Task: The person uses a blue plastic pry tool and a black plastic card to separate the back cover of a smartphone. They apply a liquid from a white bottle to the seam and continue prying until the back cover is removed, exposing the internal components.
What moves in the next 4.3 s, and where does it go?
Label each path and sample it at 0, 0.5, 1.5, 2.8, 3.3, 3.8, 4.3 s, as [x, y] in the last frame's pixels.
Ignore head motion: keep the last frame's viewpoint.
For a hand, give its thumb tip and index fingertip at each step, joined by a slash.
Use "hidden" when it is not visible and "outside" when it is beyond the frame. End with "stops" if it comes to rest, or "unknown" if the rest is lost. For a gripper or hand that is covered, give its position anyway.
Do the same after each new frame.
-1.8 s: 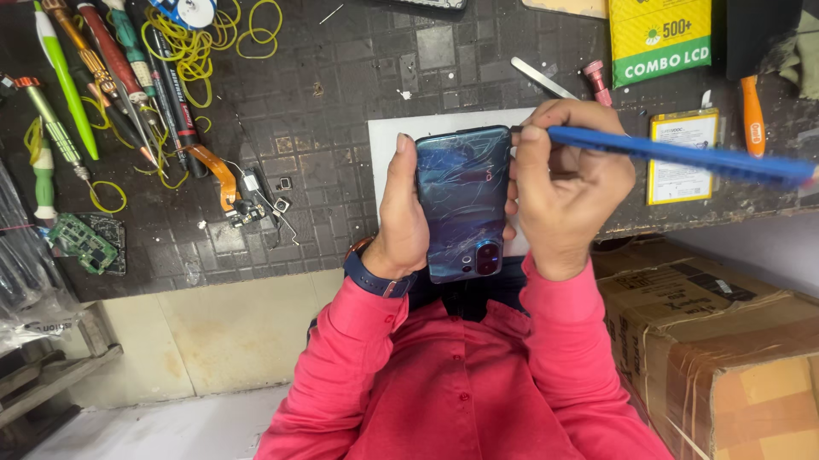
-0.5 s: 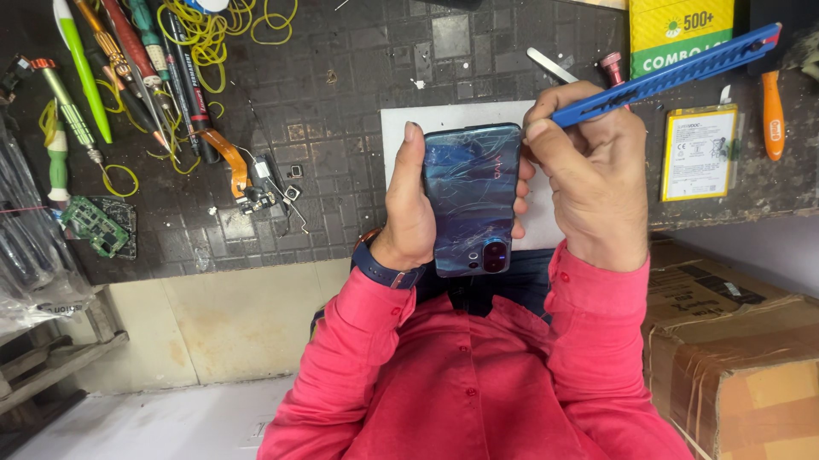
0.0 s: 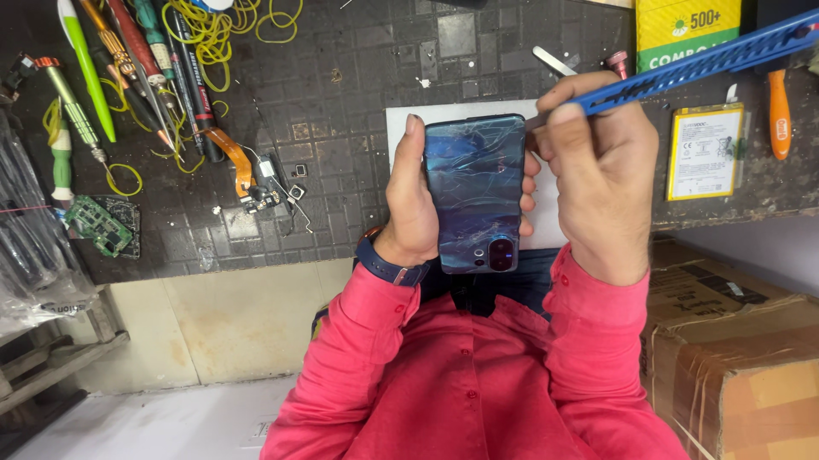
blue smartphone: [476, 194] [477, 195] [471, 195] [502, 189] [500, 199] [505, 213] [518, 226]
blue utility knife pry tool: [685, 70] [671, 79] [662, 107] [687, 337] [679, 327] [656, 332] [657, 315]
left hand: [404, 115]/[523, 139] [409, 115]/[523, 149] [400, 119]/[511, 137] [519, 237]/[490, 140] [519, 240]/[507, 139] [530, 253]/[502, 174] [543, 261]/[513, 192]
right hand: [559, 103]/[550, 102] [549, 104]/[542, 112] [532, 125]/[532, 136] [538, 238]/[573, 230] [536, 252]/[578, 246] [538, 247]/[571, 261] [544, 267]/[593, 262]

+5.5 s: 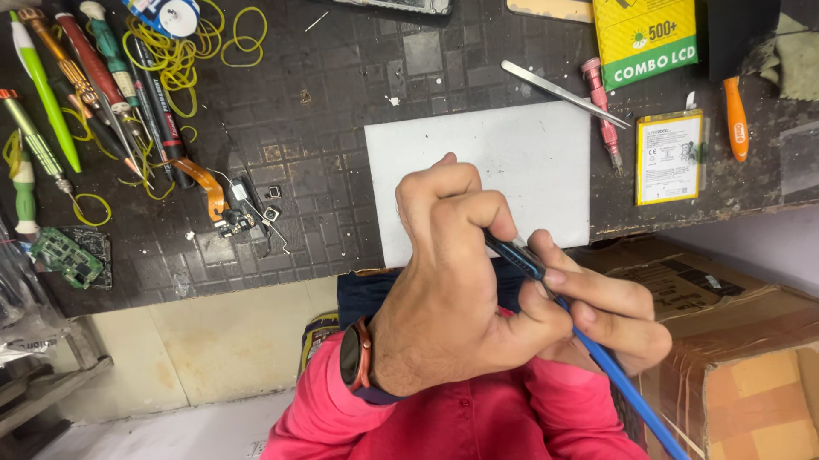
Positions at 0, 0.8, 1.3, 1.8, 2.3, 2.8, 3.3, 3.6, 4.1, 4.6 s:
blue smartphone: [507, 250] [507, 245] [519, 250] [526, 248] [530, 240] [534, 235] [536, 232] [539, 231] [540, 221] [544, 223]
blue utility knife pry tool: [619, 379] [771, 189] outside outside outside stops
black plastic card: [742, 34] [742, 34] [742, 34] outside outside [788, 344] [755, 332] [748, 329] [688, 317] [743, 341]
left hand: [533, 287]/[497, 228] [521, 275]/[485, 216] [545, 266]/[502, 219] [554, 260]/[513, 212] [562, 254]/[520, 204] [576, 244]/[521, 203] [573, 240]/[524, 200] [576, 243]/[528, 200] [575, 236]/[530, 201] [578, 234]/[538, 198]
right hand: [544, 305]/[593, 302] [744, 183]/[721, 182] [787, 105]/outside [726, 64]/outside [808, 188]/outside [659, 271]/[707, 272] [643, 268]/[707, 274] [644, 265]/[697, 276] [604, 253]/[651, 258] [597, 231]/[638, 250]

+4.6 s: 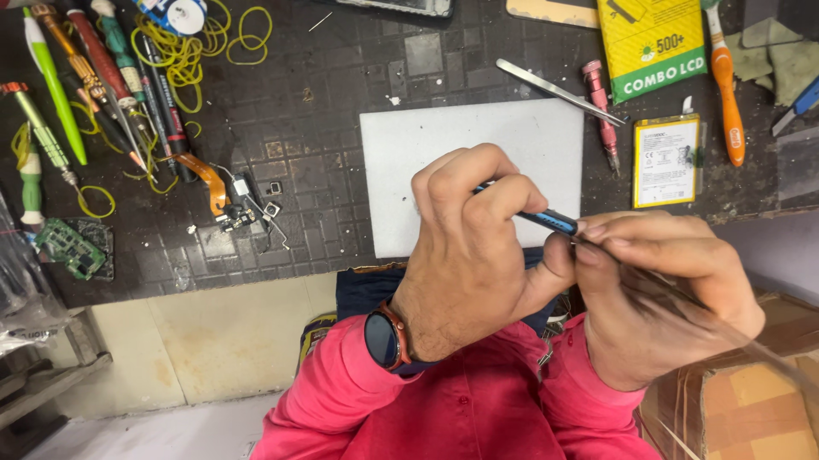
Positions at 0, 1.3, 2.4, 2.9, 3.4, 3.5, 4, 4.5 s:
blue smartphone: [532, 216] [554, 212] [498, 193] [482, 175] stops
black plastic card: [704, 310] [714, 324] [709, 251] [657, 163] [649, 151] [540, 207] [652, 154] [615, 161]
left hand: [566, 229]/[526, 190] [546, 220]/[547, 183] [518, 236]/[500, 112] [498, 216]/[471, 117] [495, 216]/[472, 122] [488, 216]/[473, 124] stops
right hand: [584, 225]/[624, 243] [584, 217]/[625, 222] [564, 235]/[546, 243] [541, 201]/[531, 217] [534, 196]/[529, 211] [526, 199]/[519, 201] [541, 190]/[528, 214] [527, 200]/[524, 212]

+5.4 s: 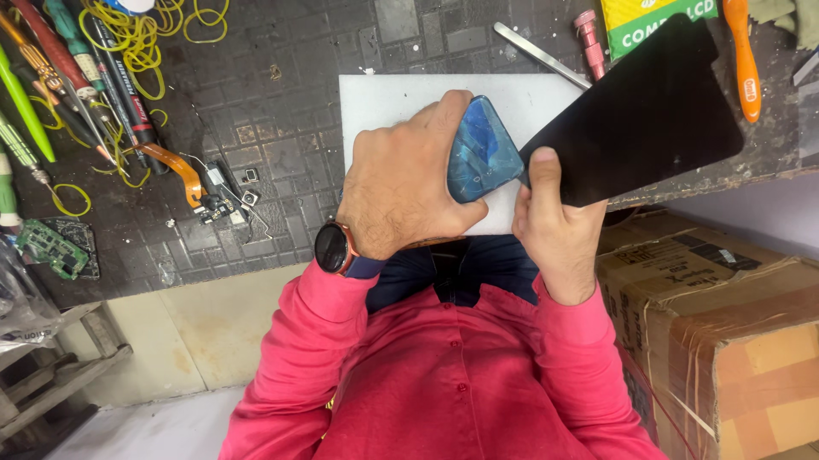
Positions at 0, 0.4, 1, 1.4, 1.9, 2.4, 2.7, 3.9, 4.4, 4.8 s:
blue smartphone: [473, 152] [473, 157] [472, 162] [473, 165] [475, 171] stops
black plastic card: [636, 115] [657, 125] [621, 109] [603, 75] [602, 71] [587, 49] [571, 77] [566, 50] [538, 54] [548, 52]
left hand: [478, 198]/[463, 99] [479, 201]/[467, 108] [475, 207]/[469, 113] [474, 208]/[472, 122] [476, 213]/[474, 125] [477, 213]/[474, 130] [475, 212]/[473, 126] [473, 214]/[470, 136] [472, 211]/[470, 131] [469, 206]/[460, 133]
right hand: [541, 150]/[532, 160] [537, 165]/[528, 193] [534, 153]/[525, 176] [524, 130]/[519, 147] [522, 122]/[515, 143] [520, 119]/[529, 151] [521, 119]/[518, 137] [513, 117]/[535, 146] [506, 117]/[520, 138] [498, 117]/[521, 132]

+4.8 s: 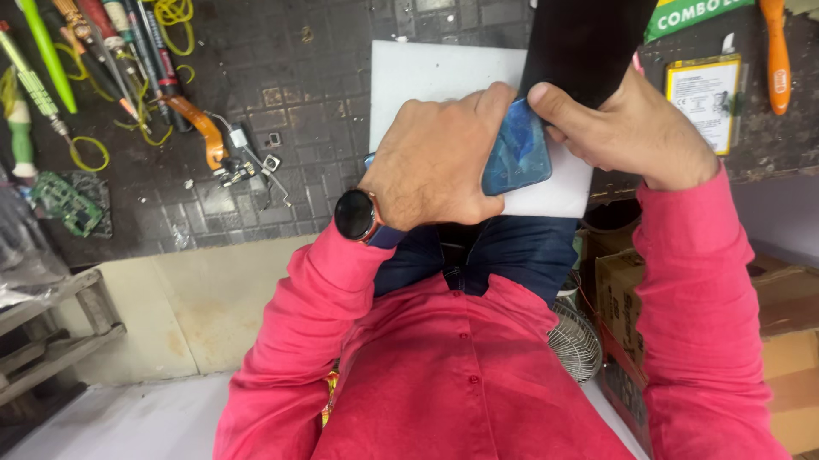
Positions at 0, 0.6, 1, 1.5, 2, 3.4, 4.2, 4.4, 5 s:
blue smartphone: [504, 151] [508, 152] [474, 147] [473, 120] [452, 134] [459, 144] [457, 145] [459, 144] [450, 138]
black plastic card: [587, 32] [751, 122] [721, 243] [726, 176] [722, 189] [630, 255] [668, 208] [662, 213] [676, 108]
left hand: [491, 188]/[490, 111] [513, 198]/[542, 74] [451, 40]/[399, 46] [396, 62]/[402, 100] [380, 91]/[375, 117] [466, 144]/[411, 129] [463, 141]/[410, 129] [462, 141]/[411, 128] [455, 130]/[403, 125]
right hand: [530, 97]/[551, 114] [595, 152]/[626, 124] [563, 172]/[592, 159] [567, 146]/[590, 137] [555, 149]/[583, 136] [539, 149]/[567, 148] [566, 140]/[585, 150] [558, 145]/[576, 150] [570, 142]/[591, 131]

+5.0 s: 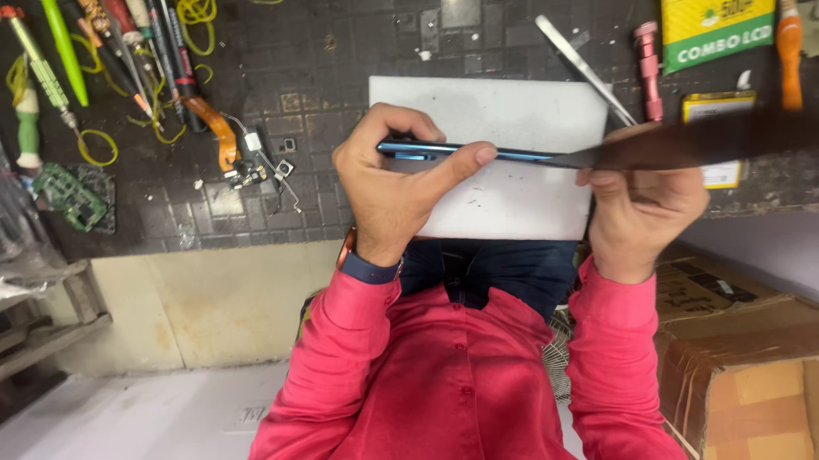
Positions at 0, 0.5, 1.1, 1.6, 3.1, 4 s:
black plastic card: [704, 141] [705, 175] [706, 175] [661, 239] [685, 220] [588, 251]
left hand: [484, 145]/[431, 136] [485, 152]/[433, 140] [476, 139]/[433, 134] [491, 167]/[439, 141] stops
right hand: [596, 165]/[615, 155] [585, 170]/[601, 173] [572, 185]/[598, 163] [557, 186]/[599, 172] [554, 171]/[582, 154] [545, 176]/[589, 164]

